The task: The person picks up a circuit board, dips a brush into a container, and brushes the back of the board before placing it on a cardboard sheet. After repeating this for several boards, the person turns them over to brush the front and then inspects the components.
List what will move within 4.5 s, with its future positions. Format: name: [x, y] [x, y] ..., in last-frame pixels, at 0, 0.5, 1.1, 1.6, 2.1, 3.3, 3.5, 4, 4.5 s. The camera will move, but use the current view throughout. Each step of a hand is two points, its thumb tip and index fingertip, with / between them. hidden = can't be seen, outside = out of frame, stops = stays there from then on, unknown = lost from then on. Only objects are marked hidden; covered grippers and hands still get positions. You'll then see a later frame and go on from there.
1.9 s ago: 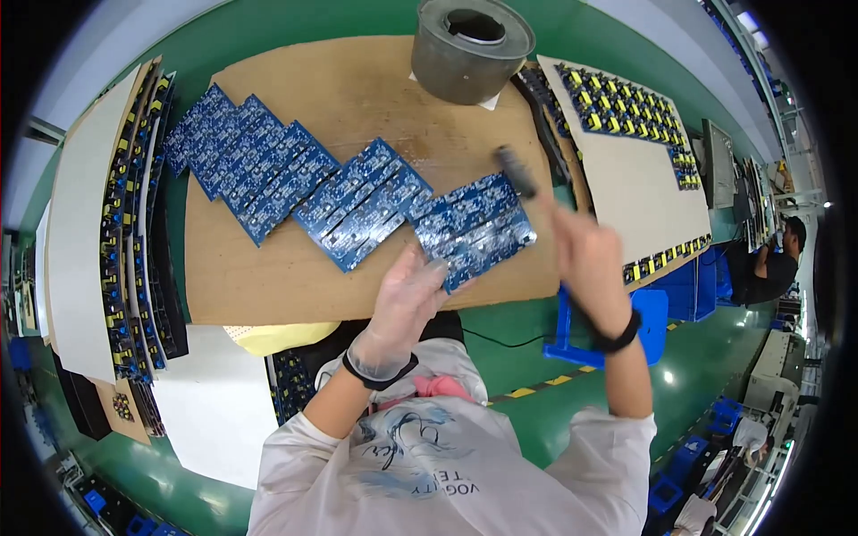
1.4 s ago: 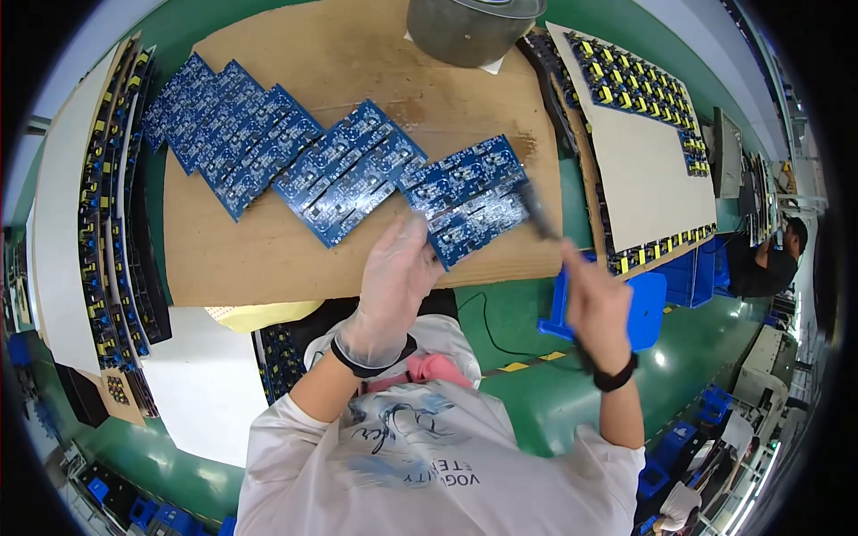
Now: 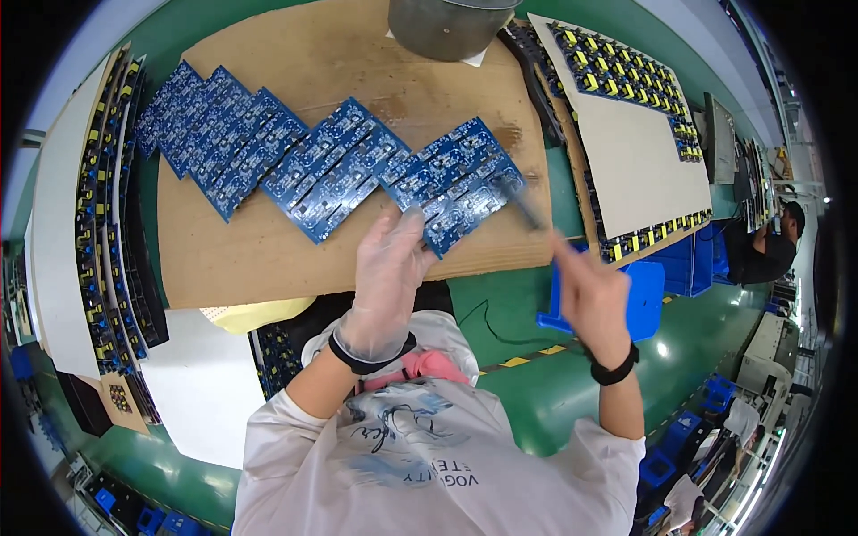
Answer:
dark cleaning brush: [536, 220] [499, 230] [555, 154] [447, 165] [640, 94] [569, 194] [351, 159] outside outside
blue circuit board with yellow transformers: [453, 185] [451, 189] [443, 205] [375, 226] [360, 234] [376, 235] stops
blue circuit board with yellow transformers: [685, 139] [685, 139] [685, 139] [685, 139] [685, 139] [478, 174] [303, 275] [238, 287] [241, 284]
left hand: [414, 213]/[425, 191] [414, 217]/[421, 194] [403, 240]/[412, 214] [368, 292]/[329, 240] [348, 301]/[293, 242] [368, 304]/[324, 235] [263, 313]/[282, 263] [213, 330]/[222, 288] [211, 330]/[222, 291]
right hand: [570, 270]/[548, 230] [572, 249]/[553, 226] [552, 211]/[532, 178] [478, 200]/[469, 172] [627, 144]/[617, 113] [580, 174]/[551, 160] [419, 185]/[385, 170] outside [524, 23]/outside

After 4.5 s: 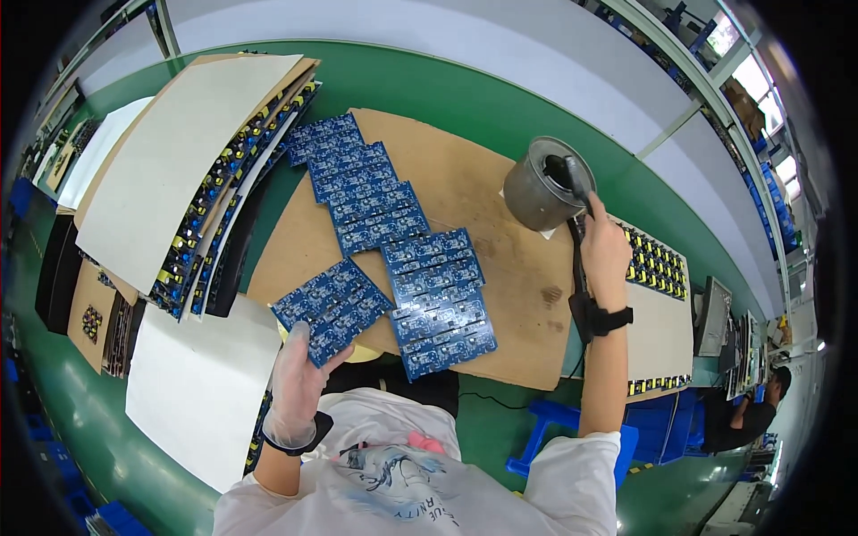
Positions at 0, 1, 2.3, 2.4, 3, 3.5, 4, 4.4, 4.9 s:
dark cleaning brush: [583, 193] [372, 318] [366, 267] [329, 323] [357, 346] [354, 364] [338, 330] [335, 308] [401, 274]
left hand: [296, 328]/[315, 307] [353, 350]/[349, 306] [312, 353]/[311, 320] [309, 352]/[308, 318] [303, 344]/[321, 316] [301, 339]/[325, 315] [300, 339]/[317, 324] [311, 347]/[323, 327] [287, 344]/[291, 327]
right hand: [588, 215]/[589, 197] [412, 317]/[386, 301] [394, 304]/[398, 290] [354, 352]/[354, 338] [427, 358]/[402, 333] [431, 363]/[400, 336] [411, 345]/[377, 311] [376, 359]/[340, 332] [413, 330]/[404, 290]

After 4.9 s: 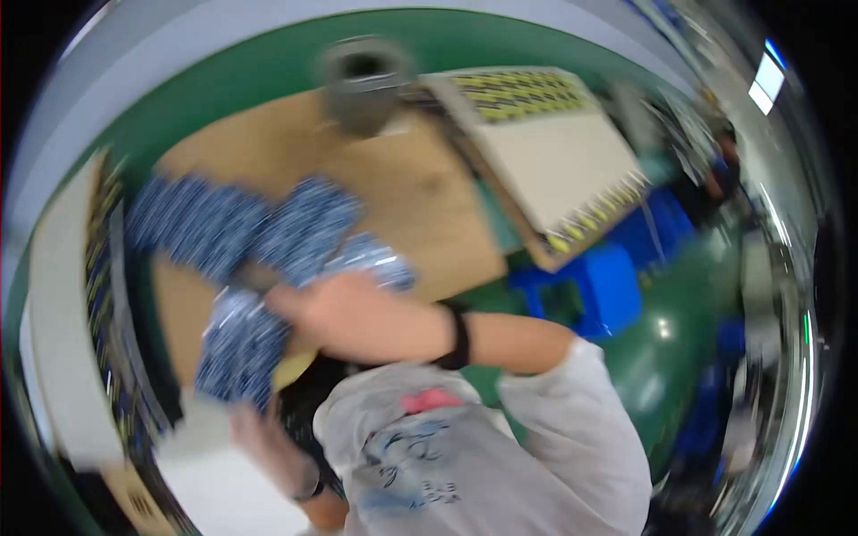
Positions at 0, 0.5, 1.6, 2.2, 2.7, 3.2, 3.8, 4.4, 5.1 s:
dark cleaning brush: [263, 285] [471, 204] [473, 212] stops
blue circuit board with yellow transformers: [241, 348] hidden [255, 326] [270, 310] [284, 320] [270, 332] [289, 322] [295, 342] [287, 382]
left hand: [243, 405]/[238, 387] [224, 343]/[176, 361] [178, 405]/[168, 351] [249, 362]/[226, 336] [231, 411]/[232, 308] [242, 390]/[200, 333] [285, 387]/[191, 330] [313, 438]/[184, 349] [229, 456]/[202, 317]
right hand: [312, 324]/[274, 297] [477, 243]/[481, 217] [362, 305]/[326, 249] [363, 269]/[321, 247] [368, 332]/[340, 248] [358, 334]/[318, 239] [401, 283]/[332, 230] [412, 294]/[339, 225] [352, 454]/[338, 259]

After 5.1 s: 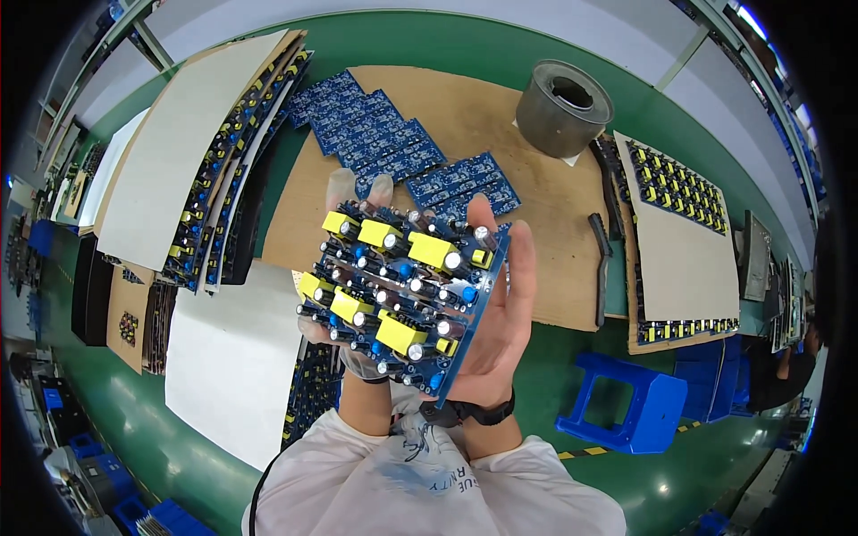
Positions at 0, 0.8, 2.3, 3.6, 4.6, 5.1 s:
blue circuit board with yellow transformers: [402, 292] [431, 288] [434, 263] [381, 257] [379, 268] [373, 234]
left hand: [284, 324]/[343, 197] [392, 364]/[350, 195] [424, 282]/[363, 217] [297, 306]/[329, 198] [291, 345]/[288, 208] [296, 264]/[310, 201]
right hand: [424, 390]/[517, 217] [530, 292]/[530, 210] [506, 290]/[512, 196] [524, 297]/[499, 201] [498, 285]/[482, 207] [475, 274]/[470, 214]

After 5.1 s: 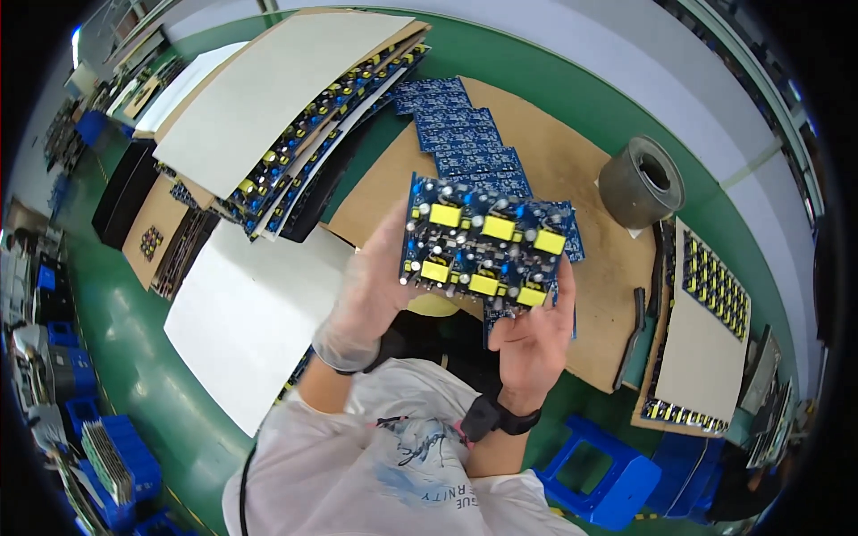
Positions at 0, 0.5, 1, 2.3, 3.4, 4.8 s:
blue circuit board with yellow transformers: [493, 326] [493, 326] [493, 326] [493, 326] [490, 271] [457, 288]
blue circuit board with yellow transformers: [485, 245] [344, 305] [259, 316] [247, 239] [239, 245] [239, 245]
left hand: [396, 245]/[416, 190] [305, 335]/[290, 298] [248, 331]/[254, 323] [258, 269]/[231, 254] [387, 267]/[403, 222] [341, 284]/[367, 218]
right hand: [543, 309]/[551, 255] [395, 307]/[396, 272] [347, 324]/[344, 281] [330, 295]/[327, 271] [570, 305]/[558, 282] [557, 303]/[534, 290]

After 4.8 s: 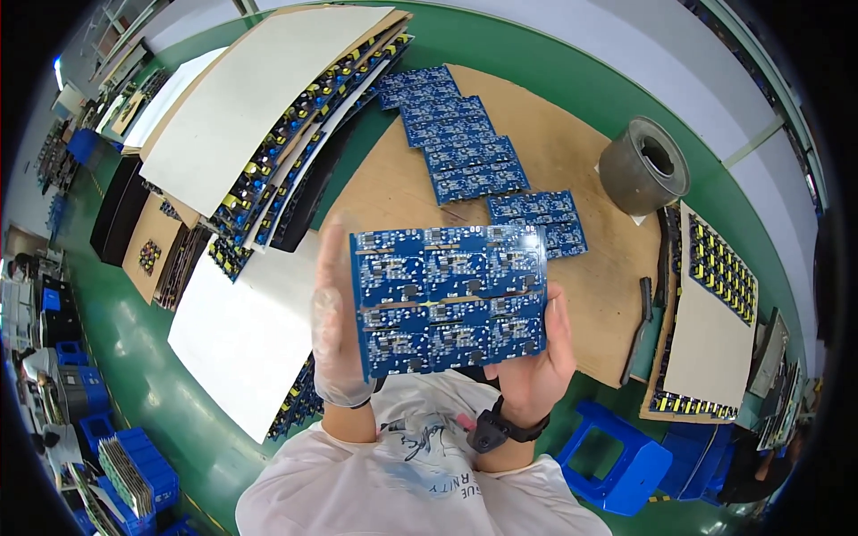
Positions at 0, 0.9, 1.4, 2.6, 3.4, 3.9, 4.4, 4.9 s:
blue circuit board with yellow transformers: [449, 300] [450, 275] [478, 305] [441, 272] [448, 293] [458, 279] [458, 301] [450, 254]
left hand: [326, 305]/[352, 226] [327, 267]/[364, 249] [415, 317]/[392, 246] [406, 297]/[374, 226] [389, 292]/[393, 246] [375, 282]/[400, 245] [392, 275]/[436, 252] [348, 298]/[380, 216]
right hand: [559, 304]/[534, 292] [552, 306]/[520, 281] [564, 300]/[531, 252] [537, 286]/[518, 241] [499, 360]/[521, 301] [512, 317]/[538, 250] [515, 300]/[547, 242] [492, 305]/[509, 253]

